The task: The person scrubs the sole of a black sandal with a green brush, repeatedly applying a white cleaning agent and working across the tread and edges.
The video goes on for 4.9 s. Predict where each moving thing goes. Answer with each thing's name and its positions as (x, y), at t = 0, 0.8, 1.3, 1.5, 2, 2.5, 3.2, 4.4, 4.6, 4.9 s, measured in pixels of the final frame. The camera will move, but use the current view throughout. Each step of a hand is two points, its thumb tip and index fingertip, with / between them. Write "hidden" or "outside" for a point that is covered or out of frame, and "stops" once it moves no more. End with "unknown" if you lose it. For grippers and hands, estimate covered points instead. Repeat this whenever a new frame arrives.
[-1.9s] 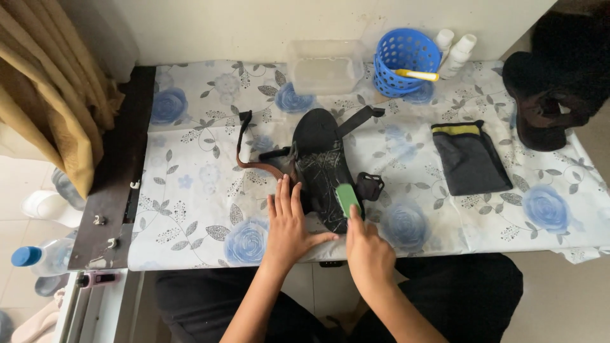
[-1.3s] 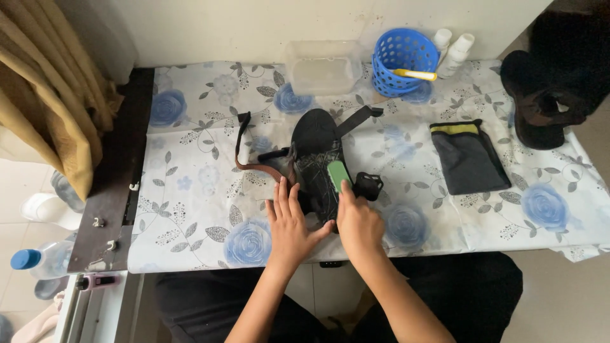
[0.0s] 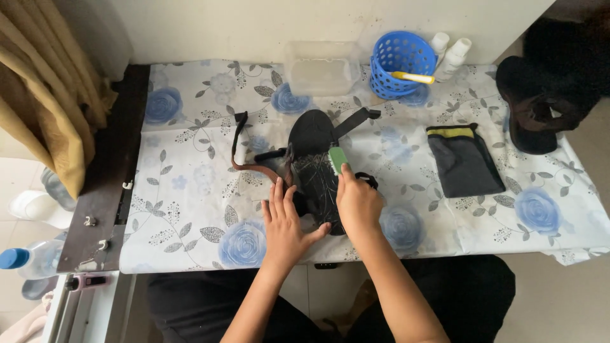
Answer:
green scrub brush: (339, 162) (333, 170) (333, 166) (331, 169) (337, 186) (345, 226) (335, 227) (329, 208) (337, 227) (311, 173)
left hand: (329, 227)/(294, 188) (328, 227)/(294, 189) (330, 228)/(295, 188) (329, 228)/(295, 188) (332, 228)/(295, 188) (326, 222)/(295, 187) (314, 214)/(295, 189) stops
right hand: (341, 177)/(344, 166) (333, 189)/(338, 176) (333, 181)/(337, 170) (331, 188)/(337, 175) (339, 203)/(340, 190) (350, 250)/(348, 232) (341, 250)/(341, 232) (335, 230)/(331, 212) (344, 252)/(340, 232) (316, 190)/(315, 177)

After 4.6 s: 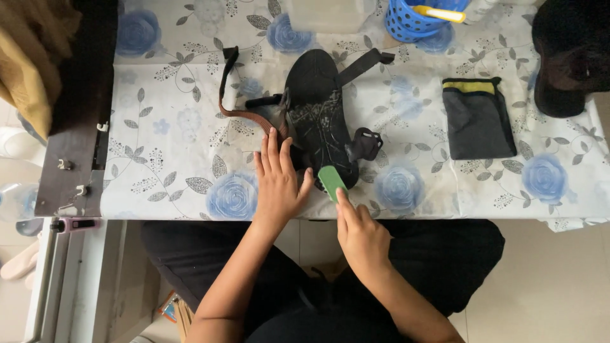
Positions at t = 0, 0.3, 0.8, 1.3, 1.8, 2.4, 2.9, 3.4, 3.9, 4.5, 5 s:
green scrub brush: (334, 185) (309, 123) (339, 175) (351, 174) (329, 103) (360, 34) outside outside (321, 102) (342, 153) (343, 165)
right hand: (338, 210)/(336, 190) (313, 143)/(313, 129) (343, 197)/(344, 179) (354, 198)/(356, 179) (333, 119)/(336, 112) (365, 48)/(366, 27) (369, 3)/outside outside (343, 119)/(327, 101) (359, 181)/(347, 161) (356, 188)/(342, 174)

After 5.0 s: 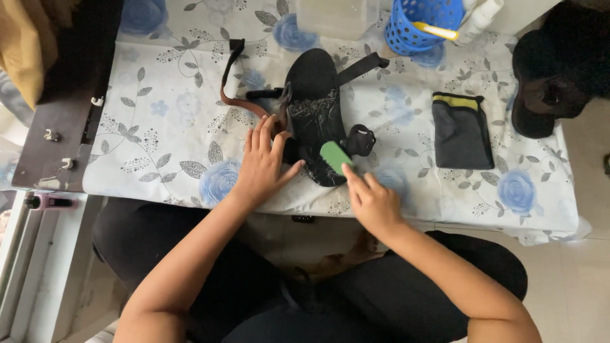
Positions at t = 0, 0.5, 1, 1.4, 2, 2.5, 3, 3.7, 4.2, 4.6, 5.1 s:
green scrub brush: (338, 160) (330, 177) (341, 168) (330, 185) (327, 163) (340, 139) (330, 164) (342, 170) (345, 181) (348, 160) (326, 176)
left hand: (305, 162)/(287, 136) (305, 162)/(287, 136) (306, 160)/(288, 135) (306, 161)/(288, 134) (304, 159)/(288, 134) (304, 159)/(288, 133) (300, 165)/(291, 133) (293, 163)/(291, 135) (290, 164)/(288, 135) (295, 166)/(290, 136) (295, 166)/(289, 139)
right hand: (348, 183)/(337, 168) (346, 193)/(335, 184) (354, 186)/(349, 181) (346, 201)/(340, 197) (337, 182)/(332, 178) (349, 158)/(345, 150) (338, 186)/(333, 180) (350, 192)/(346, 185) (357, 198)/(354, 194) (360, 179)/(356, 175) (338, 196)/(336, 193)

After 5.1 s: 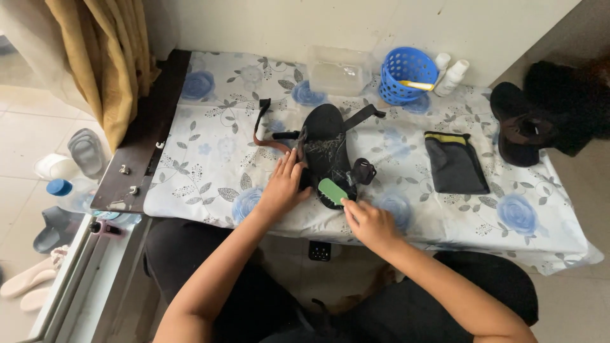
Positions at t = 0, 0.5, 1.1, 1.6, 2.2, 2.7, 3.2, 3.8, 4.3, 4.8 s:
green scrub brush: (335, 193) (349, 172) (330, 178) (347, 150) (332, 167) (345, 158) (320, 159) (322, 173) (325, 179) (326, 175)
right hand: (346, 210)/(345, 208) (357, 190)/(355, 184) (340, 198)/(335, 191) (354, 168)/(353, 158) (339, 184)/(340, 180) (352, 175)/(352, 168) (329, 174)/(328, 170) (334, 189)/(331, 184) (335, 199)/(332, 190) (335, 194)/(333, 186)

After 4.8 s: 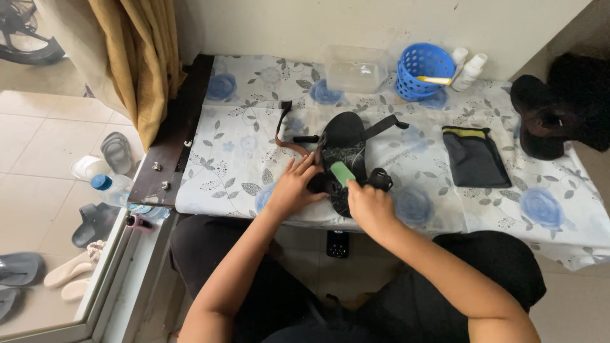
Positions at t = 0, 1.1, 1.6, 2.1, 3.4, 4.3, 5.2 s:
green scrub brush: (344, 175) (353, 186) (355, 180) (357, 172) (347, 195) (364, 185) (344, 203)
right hand: (353, 194)/(351, 186) (363, 208)/(358, 197) (363, 204)/(359, 192) (364, 192)/(360, 182) (357, 214)/(353, 201) (373, 203)/(370, 192) (356, 220)/(349, 213)

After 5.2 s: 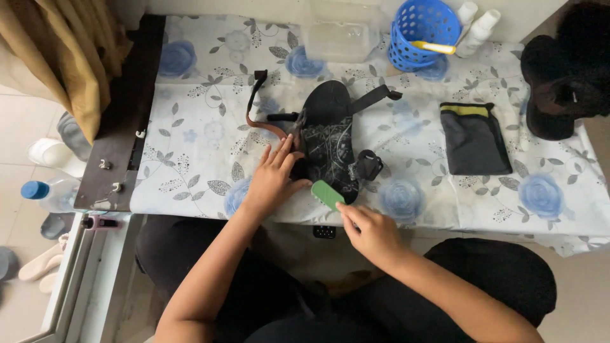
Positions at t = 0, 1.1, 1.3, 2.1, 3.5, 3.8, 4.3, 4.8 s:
green scrub brush: (331, 197) (345, 191) (348, 170) (356, 128) (353, 149) (340, 173) (334, 184) (340, 165)
right hand: (344, 216)/(336, 209) (355, 218)/(347, 205) (359, 193)/(353, 183) (358, 150)/(358, 138) (363, 162)/(361, 156) (351, 186)/(348, 180) (346, 203)/(341, 192) (347, 185)/(346, 175)

